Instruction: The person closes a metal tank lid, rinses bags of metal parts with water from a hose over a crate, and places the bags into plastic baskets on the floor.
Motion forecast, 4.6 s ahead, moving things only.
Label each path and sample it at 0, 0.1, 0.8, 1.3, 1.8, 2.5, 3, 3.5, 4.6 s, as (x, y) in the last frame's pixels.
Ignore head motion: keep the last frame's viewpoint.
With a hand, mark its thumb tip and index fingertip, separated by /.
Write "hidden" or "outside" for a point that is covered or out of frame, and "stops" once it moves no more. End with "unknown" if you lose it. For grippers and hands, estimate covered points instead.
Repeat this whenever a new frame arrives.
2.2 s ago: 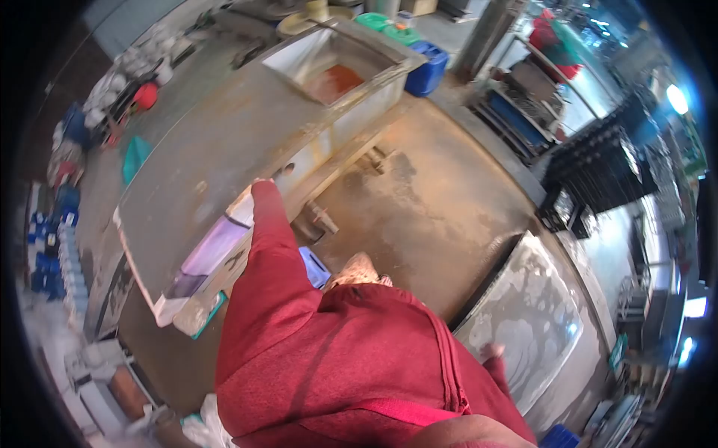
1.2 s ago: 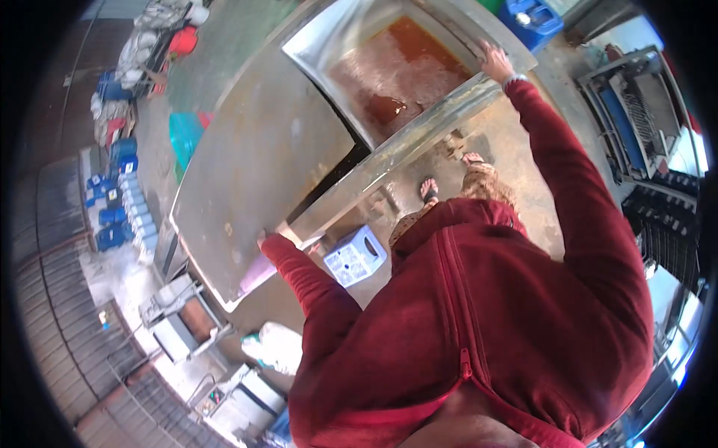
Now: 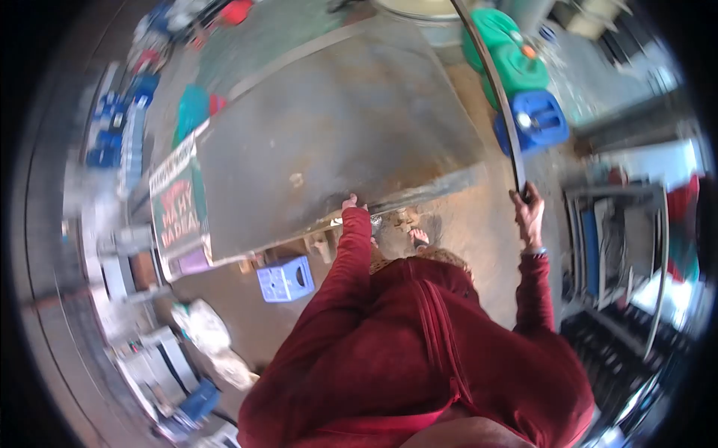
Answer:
grey sheet-metal tank lid: (331, 140) (331, 144) (289, 141) stops
long flat metal bar: (498, 92) (456, 87) (384, 122) (245, 245) hidden hidden hidden hidden hidden
left hand: (352, 191)/(355, 195) (358, 198)/(363, 202) (338, 401)/(342, 403) (276, 405)/(273, 404) (268, 403)/(268, 401) (184, 362)/(186, 363) (185, 343)/(187, 343) (151, 339)/(151, 339) (145, 314)/(146, 313)
right hand: (513, 194)/(518, 191) (488, 187)/(491, 182) (417, 168)/(431, 156) (277, 287)/(256, 279) (203, 323)/(194, 317) (190, 307)/(191, 308) (145, 281)/(145, 279) (122, 310)/(122, 305) (144, 299)/(145, 298)

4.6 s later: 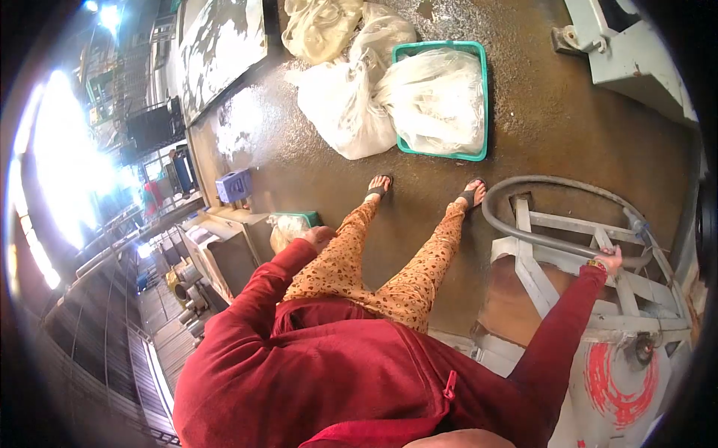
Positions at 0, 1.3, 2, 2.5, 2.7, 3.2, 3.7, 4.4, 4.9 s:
grey water hose with blue valve: (572, 249) (431, 176) (393, 195) (361, 240) (395, 191) (409, 163) (393, 139) (426, 156) (448, 111)
white mesh bag of metal parts: (435, 101) (427, 95) (399, 97) (382, 124) (404, 121) (388, 119) (403, 111) (415, 99) (425, 85)
left hand: (327, 240)/(332, 235) (382, 97)/(376, 87) (364, 110)/(371, 115) (374, 147)/(379, 149) (410, 158)/(412, 158) (368, 159)/(372, 153) (391, 155)/(406, 153) (406, 141)/(408, 144) (423, 59)/(454, 65)
right hand: (616, 246)/(613, 245) (414, 221)/(419, 223) (376, 236)/(382, 236) (378, 265)/(384, 260) (401, 184)/(408, 182) (392, 139)/(393, 143) (392, 138)/(396, 137) (421, 127)/(423, 128) (441, 85)/(444, 75)

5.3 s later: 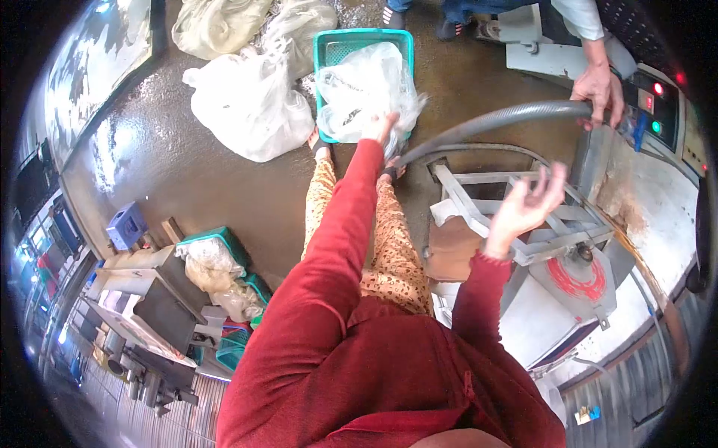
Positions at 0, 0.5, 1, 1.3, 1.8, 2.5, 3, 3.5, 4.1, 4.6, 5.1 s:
white mesh bag of metal parts: (365, 95) (349, 118) (361, 159) (395, 209) (373, 125) (382, 118) (384, 118) (381, 119) (399, 142) (395, 132) (394, 122)
left hand: (394, 115)/(380, 113) (323, 159)/(338, 166) (303, 155)/(300, 180) (276, 177)/(278, 232) (290, 92)/(293, 103) (366, 62)/(357, 82) (366, 65)/(366, 66) (341, 96)/(339, 92) (386, 87)/(366, 97) (344, 110)/(343, 106) (326, 114)/(326, 111)
right hand: (508, 171)/(543, 156) (365, 177)/(380, 158) (519, 158)/(500, 157) (559, 190)/(545, 182) (455, 172)/(443, 174) (425, 155)/(416, 164) (456, 162)/(447, 161) (496, 171)/(482, 172) (467, 151)/(453, 159) (519, 154)/(499, 166) (534, 179)/(526, 194)

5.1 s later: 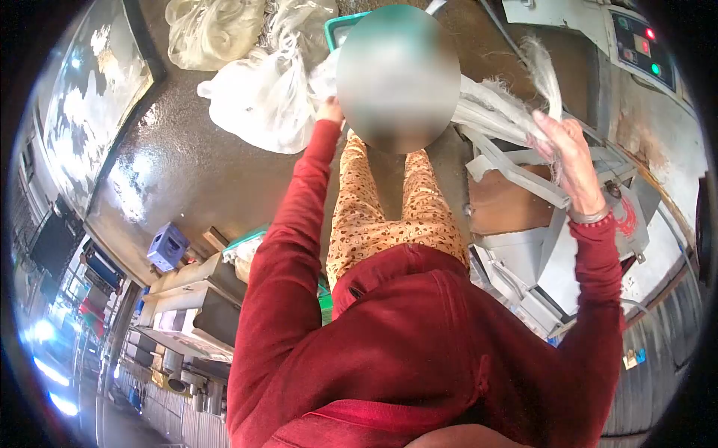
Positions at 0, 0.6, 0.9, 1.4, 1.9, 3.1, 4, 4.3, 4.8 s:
white mesh bag of metal parts: (409, 90) (399, 91) (373, 60) (381, 63) (384, 67) (379, 77) (350, 111) (315, 183) (296, 269)
left hand: (345, 95)/(344, 92) (341, 108)/(337, 102) (419, 67)/(410, 73) (457, 73)/(435, 77) (409, 86)/(394, 87) (382, 91)/(375, 96) (396, 201)/(389, 189) (327, 326)/(323, 315) (305, 347)/(307, 340)
right hand: (534, 115)/(531, 129) (512, 109)/(508, 123) (442, 80)/(432, 88) (445, 84)/(432, 88) (474, 71)/(458, 75) (454, 97)/(434, 97) (358, 169)/(344, 179) (307, 303)/(308, 308) (297, 324)/(307, 333)

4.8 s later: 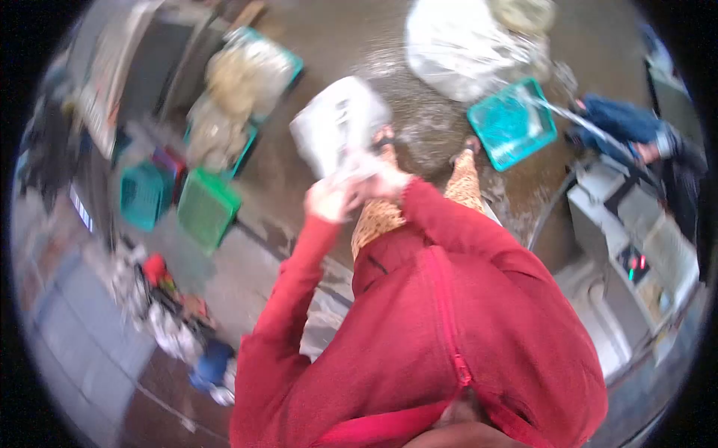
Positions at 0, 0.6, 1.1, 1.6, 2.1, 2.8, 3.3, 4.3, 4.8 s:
white mesh bag of metal parts: (340, 123) (287, 142) (305, 117) stops
large white mesh bag of metal parts: (460, 47) (460, 47) (460, 47) (464, 47) (495, 38) (507, 40) (588, 134) (539, 102) (559, 115)
left hand: (348, 183)/(349, 179) (274, 156)/(263, 159) (477, 70)/(471, 59) (491, 86)/(488, 80) (501, 82)/(501, 76) (507, 10)/(498, 13) (624, 99)/(617, 103) (533, 73)/(528, 76) (604, 153)/(592, 144)
right hand: (355, 150)/(337, 176) (549, 188)/(539, 189) (484, 148)/(499, 143) (503, 142)/(507, 142) (517, 61)/(509, 60) (587, 94)/(580, 94) (644, 188)/(639, 184) (572, 170)/(568, 168) (561, 156)/(555, 157)

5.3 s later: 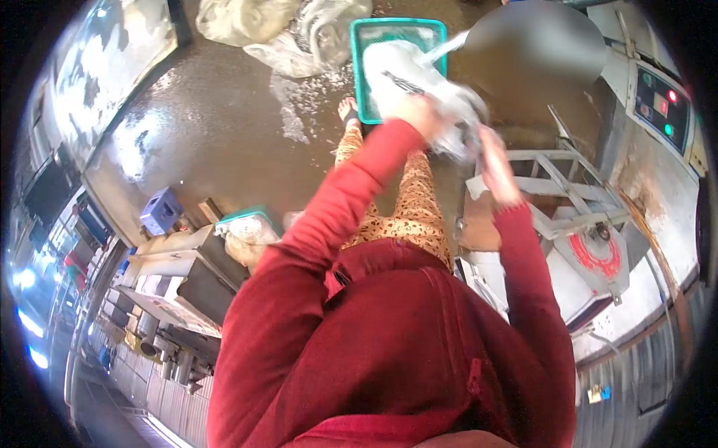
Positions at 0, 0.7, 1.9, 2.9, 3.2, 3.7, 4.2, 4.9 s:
large white mesh bag of metal parts: (413, 84) (411, 108) (352, 117) (356, 90) (360, 94) (381, 107) (383, 113) (341, 159)
left hand: (439, 123)/(421, 115) (462, 177)/(445, 159) (424, 150)/(412, 144) (359, 125)/(354, 122) (347, 146)/(341, 136) (427, 165)/(405, 148) (389, 133)/(378, 126) (398, 174)/(393, 165)
right hand: (490, 136)/(478, 133) (462, 117)/(446, 119) (432, 108)/(426, 114) (469, 115)/(461, 122) (465, 106)/(458, 113) (457, 103)/(448, 107) (495, 115)/(484, 120) (389, 141)/(389, 140)

